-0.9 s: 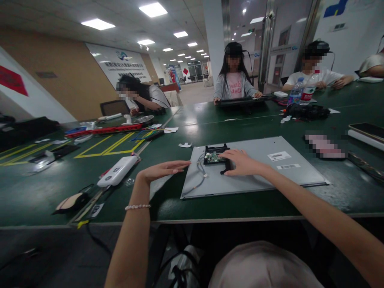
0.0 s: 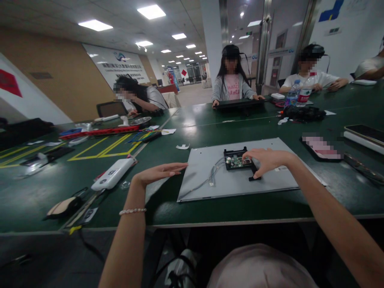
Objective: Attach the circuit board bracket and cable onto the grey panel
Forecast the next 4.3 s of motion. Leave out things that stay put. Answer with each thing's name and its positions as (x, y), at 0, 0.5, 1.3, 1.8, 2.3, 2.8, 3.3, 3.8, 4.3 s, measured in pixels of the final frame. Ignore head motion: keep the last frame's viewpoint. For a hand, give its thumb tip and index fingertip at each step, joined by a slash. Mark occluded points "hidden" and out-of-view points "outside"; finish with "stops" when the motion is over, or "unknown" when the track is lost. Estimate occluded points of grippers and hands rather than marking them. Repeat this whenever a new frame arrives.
left hand: (175, 174)/(187, 166) (175, 174)/(187, 165) (175, 174)/(187, 165) (176, 174)/(187, 165) (180, 175)/(190, 168) (181, 180)/(191, 169) (191, 199)/(195, 166) (188, 194)/(195, 165) (187, 149)/(186, 152)
right hand: (255, 178)/(244, 161) (240, 165)/(235, 152) (241, 166)/(239, 152) (243, 166)/(240, 152) (243, 167)/(240, 152) (243, 167)/(240, 152) (242, 167)/(240, 152) (242, 166)/(239, 150) (244, 165)/(239, 149)

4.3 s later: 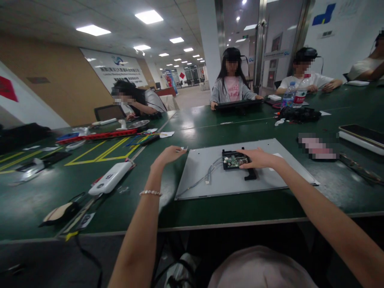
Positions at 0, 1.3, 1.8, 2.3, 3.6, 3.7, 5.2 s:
white tape strip: (184, 148) hidden hidden hidden (182, 145) (191, 145) (231, 148)
left hand: (185, 152)/(185, 154) (189, 150)/(189, 151) (183, 150)/(183, 153) (183, 154)/(183, 154) (180, 145)/(180, 143) (190, 144)/(189, 142) (226, 175)/(228, 148)
right hand: (241, 167)/(236, 151) (241, 168)/(237, 154) (240, 168)/(236, 154) (240, 167)/(236, 154) (240, 167)/(236, 155) (238, 162)/(234, 152) (238, 150)/(229, 144)

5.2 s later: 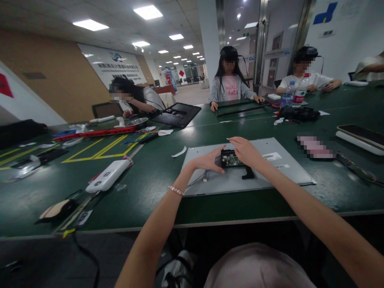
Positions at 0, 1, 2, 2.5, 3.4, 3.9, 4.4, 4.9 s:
white tape strip: (179, 153) (179, 153) (179, 153) (183, 151) (182, 146) (207, 158) (210, 167) (209, 167)
left hand: (224, 174)/(226, 146) (227, 170)/(228, 146) (226, 169)/(226, 142) (179, 146)/(175, 142) (176, 148)/(177, 146) (202, 157)/(202, 156) (205, 164)/(208, 162) (205, 159)/(207, 157)
right hand: (236, 149)/(227, 142) (232, 153)/(227, 151) (231, 154)/(226, 150) (231, 154)/(226, 149) (232, 153)/(226, 148) (229, 154)/(219, 146) (219, 170)/(215, 174) (220, 172)/(217, 177)

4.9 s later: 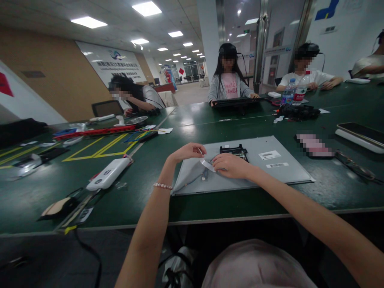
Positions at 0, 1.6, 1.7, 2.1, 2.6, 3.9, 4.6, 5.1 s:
grey metal panel: (239, 164) (239, 164) (239, 164) (239, 164) (239, 164) (239, 165) (235, 165) (214, 167)
left hand: (204, 158)/(206, 156) (208, 170)/(207, 163) (208, 170)/(207, 164) (210, 169)/(208, 162) (195, 144)/(194, 142) (192, 146)/(188, 143) (192, 145)/(188, 143) unknown
right hand: (219, 170)/(215, 175) (217, 175)/(219, 180) (217, 175)/(219, 180) (218, 172)/(219, 177) (251, 135)/(250, 129) (268, 133)/(270, 134) (266, 133)/(265, 133) (249, 138)/(250, 137)

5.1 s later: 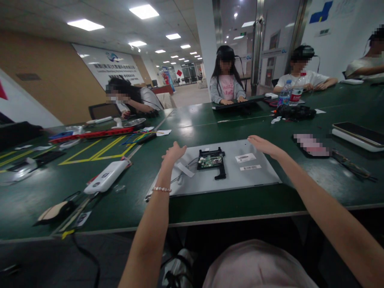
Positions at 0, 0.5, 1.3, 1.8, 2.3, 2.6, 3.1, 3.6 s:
grey metal panel: (213, 168) (191, 172) (179, 174) stops
black circuit board bracket with cable: (211, 160) (190, 165) (182, 166) (179, 164) (177, 161) stops
right hand: (248, 139)/(249, 138) (232, 150)/(233, 143) (219, 194)/(207, 171) (219, 203)/(207, 179) (219, 203)/(206, 179) unknown

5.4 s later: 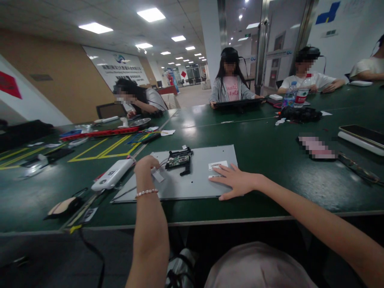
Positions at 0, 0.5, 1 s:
white tape strip: hidden (157, 175) (155, 161)

